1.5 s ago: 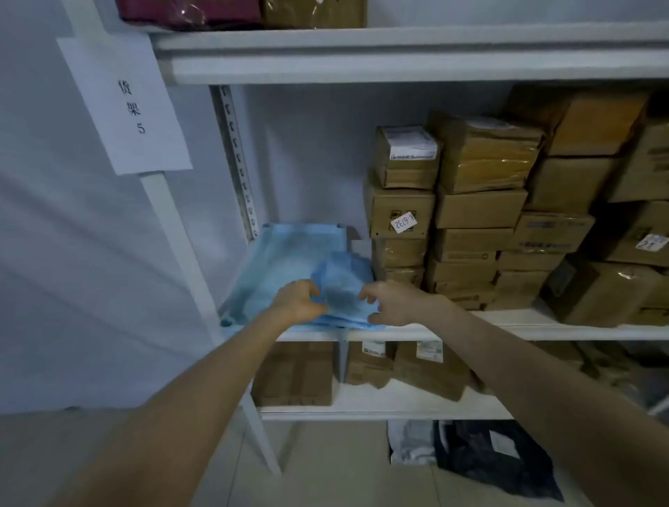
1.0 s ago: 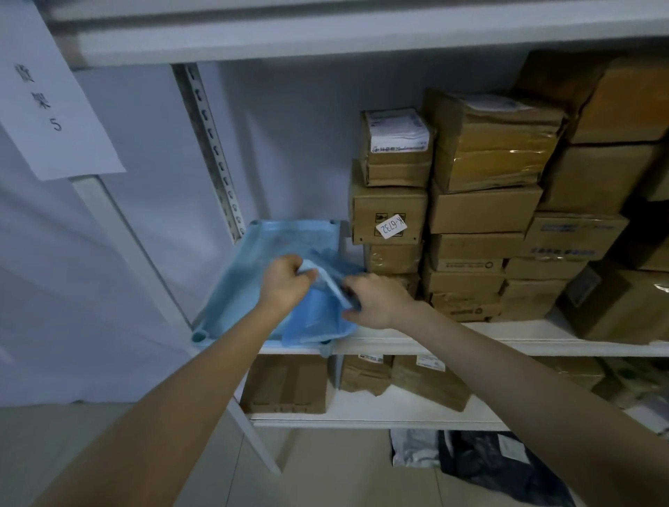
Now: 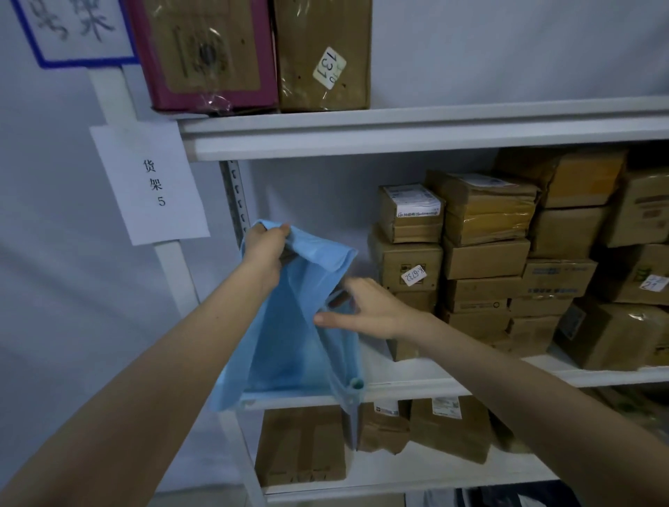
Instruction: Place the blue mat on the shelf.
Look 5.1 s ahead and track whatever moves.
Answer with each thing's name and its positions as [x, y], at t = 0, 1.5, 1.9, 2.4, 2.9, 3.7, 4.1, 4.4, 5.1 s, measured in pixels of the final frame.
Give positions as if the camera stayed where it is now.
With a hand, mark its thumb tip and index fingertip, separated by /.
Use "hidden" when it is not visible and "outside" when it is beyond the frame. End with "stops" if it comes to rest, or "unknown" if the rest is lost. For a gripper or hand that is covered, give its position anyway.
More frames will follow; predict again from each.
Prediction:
blue and white mat: [303, 293] [336, 306] [315, 283] [272, 358] [316, 341] [316, 350] [312, 347] stops
left hand: [287, 231]/[288, 228] [258, 256]/[266, 249] [267, 287]/[258, 281] [238, 288]/[253, 295] [256, 321]/[234, 289] [262, 333]/[241, 303] [253, 329]/[251, 329] [246, 313]/[237, 299] [254, 319]/[251, 313]
right hand: [308, 318]/[314, 293] [399, 273]/[398, 276] [378, 197]/[369, 182] [289, 267]/[286, 243] [286, 279]/[264, 279] [342, 310]/[354, 291] [345, 294]/[343, 290] [342, 296]/[344, 289] [350, 296]/[352, 294]

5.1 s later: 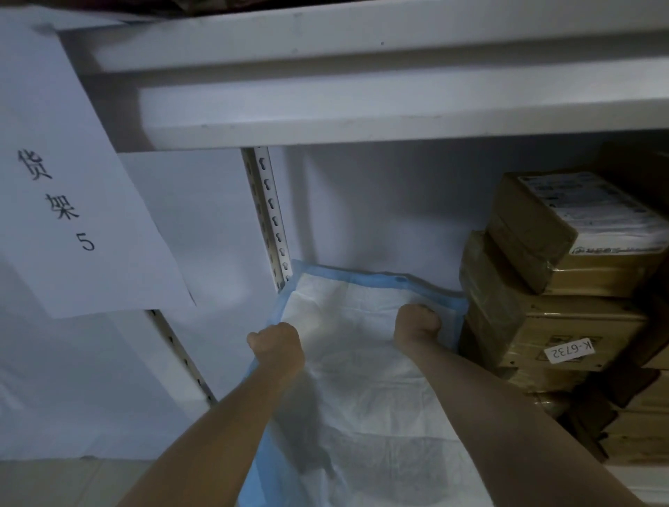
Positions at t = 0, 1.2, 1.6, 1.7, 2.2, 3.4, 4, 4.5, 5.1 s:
blue and white mat: [361, 387] [362, 376] [348, 373] [348, 369] [352, 373] [355, 349] [359, 384] [366, 394] [367, 389]
left hand: [286, 348]/[282, 336] [304, 353]/[294, 343] [286, 328]/[270, 311] [295, 339]/[271, 312] [304, 330]/[298, 313] [315, 349]/[302, 326] [318, 371]/[320, 352] [312, 457]/[286, 408] [317, 465]/[282, 442]
right hand: [415, 318]/[416, 311] [395, 327]/[395, 309] [385, 301]/[395, 273] [384, 313]/[389, 269] [348, 294]/[348, 282] [337, 290]/[333, 264] [377, 339]/[373, 327] [434, 436]/[455, 389] [477, 486]/[472, 459]

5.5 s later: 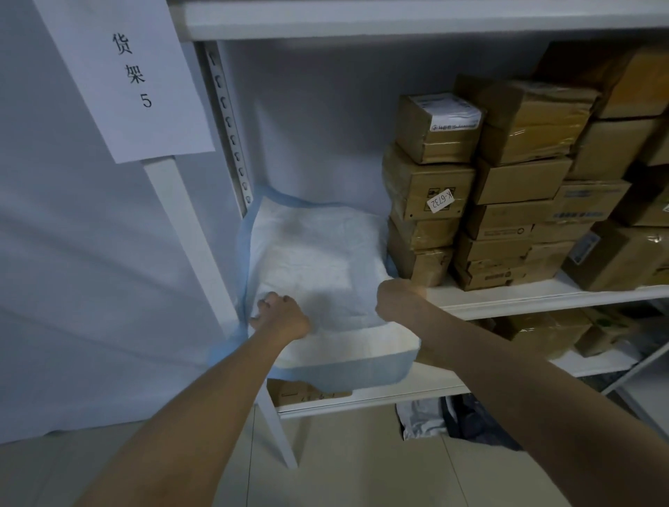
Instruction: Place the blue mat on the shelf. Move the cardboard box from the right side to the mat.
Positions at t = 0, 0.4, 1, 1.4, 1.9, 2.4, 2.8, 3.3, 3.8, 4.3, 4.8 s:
blue and white mat: [322, 291] [320, 289] [335, 299] stops
small cardboard box with shipping label: [438, 128] [438, 128] [438, 128] [438, 128] [429, 122] [413, 109] [337, 164] [298, 193] [274, 211] [281, 211] [245, 188]
printed cardboard box with K-6732 sticker: [429, 185] [429, 185] [429, 185] [429, 185] [429, 185] [428, 183] [418, 170] [415, 174] [334, 169] [331, 204] [310, 233]
left hand: [304, 321]/[280, 303] [302, 315]/[270, 289] [386, 207]/[382, 210] [429, 149]/[401, 133] [476, 106]/[417, 102] [407, 76]/[400, 107] [301, 174]/[334, 161] [262, 190]/[299, 188] [236, 209]/[266, 214] [283, 197]/[269, 213] [232, 187]/[232, 201]
right hand: [384, 301]/[389, 302] [371, 305]/[372, 284] [423, 194]/[431, 172] [495, 156]/[512, 111] [498, 168]/[493, 130] [457, 195]/[469, 160] [397, 176]/[436, 145] [393, 188]/[431, 152] [352, 129]/[348, 158] [338, 177]/[340, 204] [306, 246]/[320, 214]

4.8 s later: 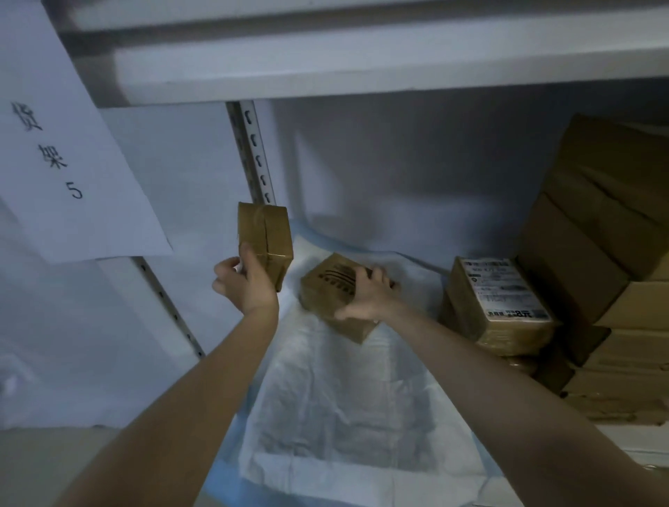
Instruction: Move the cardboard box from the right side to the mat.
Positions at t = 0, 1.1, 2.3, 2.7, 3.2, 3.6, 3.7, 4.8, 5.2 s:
small cardboard box with shipping label: [264, 243] [326, 292] [387, 270] [385, 273] [386, 274] [380, 275] [381, 272] [373, 301] [373, 301]
printed cardboard box with K-6732 sticker: [340, 296] [328, 256] [330, 273] [326, 274] [327, 273] [326, 272] [326, 273] [306, 282] [306, 282]
small taped cardboard box with barcode label: [500, 305] [500, 305] [500, 305] [500, 305] [500, 305] [500, 305] [500, 305] [476, 290] [391, 259]
left hand: [245, 248]/[244, 262] [292, 261]/[304, 272] [351, 311]/[362, 271] [347, 308]/[354, 276] [338, 307]/[350, 277] [346, 300]/[354, 278] [358, 299]/[363, 282] [445, 288]/[456, 298] [372, 242]/[393, 255]
right hand: [331, 318]/[355, 272] [354, 243]/[347, 259] [372, 301]/[407, 260] [369, 290]/[402, 263] [370, 284]/[396, 269] [361, 289]/[386, 259] [362, 296]/[386, 260] [453, 299]/[499, 258] [408, 241]/[393, 253]

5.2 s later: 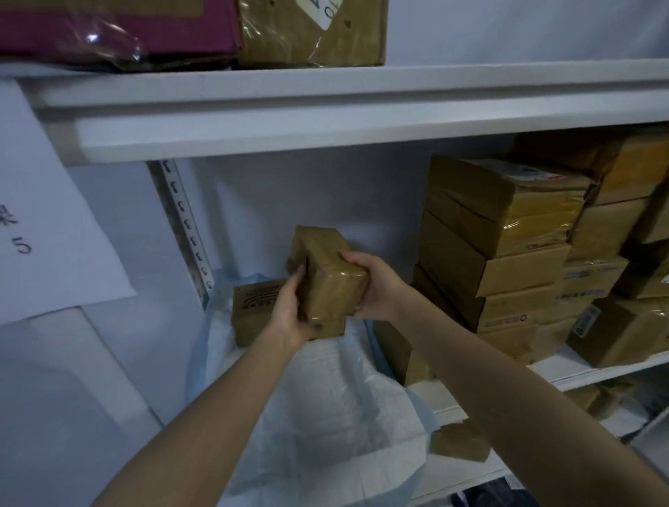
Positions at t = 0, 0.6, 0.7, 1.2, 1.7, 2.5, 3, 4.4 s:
small taped cardboard box with barcode label: [327, 275] [324, 255] [325, 257] [322, 273] [323, 273] stops
plain brown cardboard box: [405, 355] [405, 355] [405, 355] [405, 355] [404, 343] [295, 347] [270, 260] [250, 282]
left hand: [308, 265]/[327, 274] [281, 279]/[284, 284] [284, 282]/[284, 281] [304, 276]/[307, 272] [305, 280]/[294, 275] [235, 302]/[256, 311] [229, 255]/[229, 257] [299, 260]/[292, 240]
right hand: [338, 258]/[327, 272] [326, 242]/[341, 252] [316, 250]/[345, 246] [316, 281]/[331, 251] [372, 319]/[408, 306] [290, 350]/[279, 297] [267, 235]/[267, 228] [332, 226]/[329, 217]

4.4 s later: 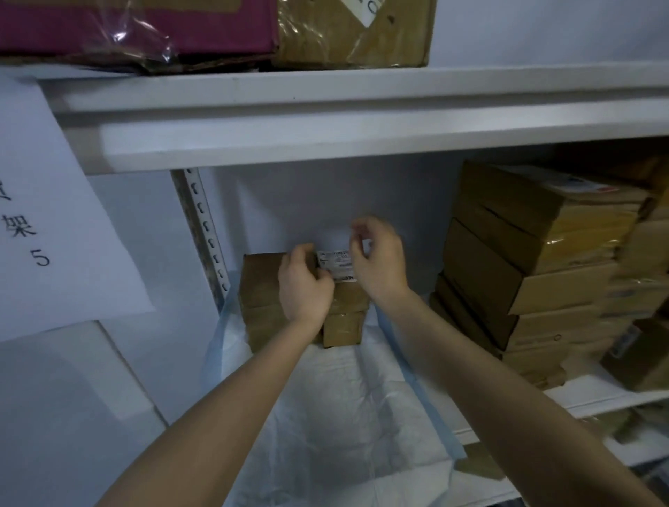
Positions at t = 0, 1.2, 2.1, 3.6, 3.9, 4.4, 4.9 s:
plain brown cardboard box: [267, 287] [282, 283] stops
cardboard box with yellow tape and red-marked label: [549, 214] [561, 197] [329, 297] [293, 366] [292, 358] [290, 369] [282, 384]
left hand: [318, 267]/[311, 246] [560, 188]/[545, 208] [286, 295]/[272, 303] [299, 338]/[248, 303] [278, 375]/[264, 314] [308, 363]/[253, 322] [314, 369]/[257, 332]
right hand: [355, 234]/[351, 224] [538, 252]/[585, 207] [361, 295]/[386, 286] [330, 353]/[338, 323] [329, 352]/[338, 325] [319, 341]/[326, 336] [301, 348]/[299, 342]

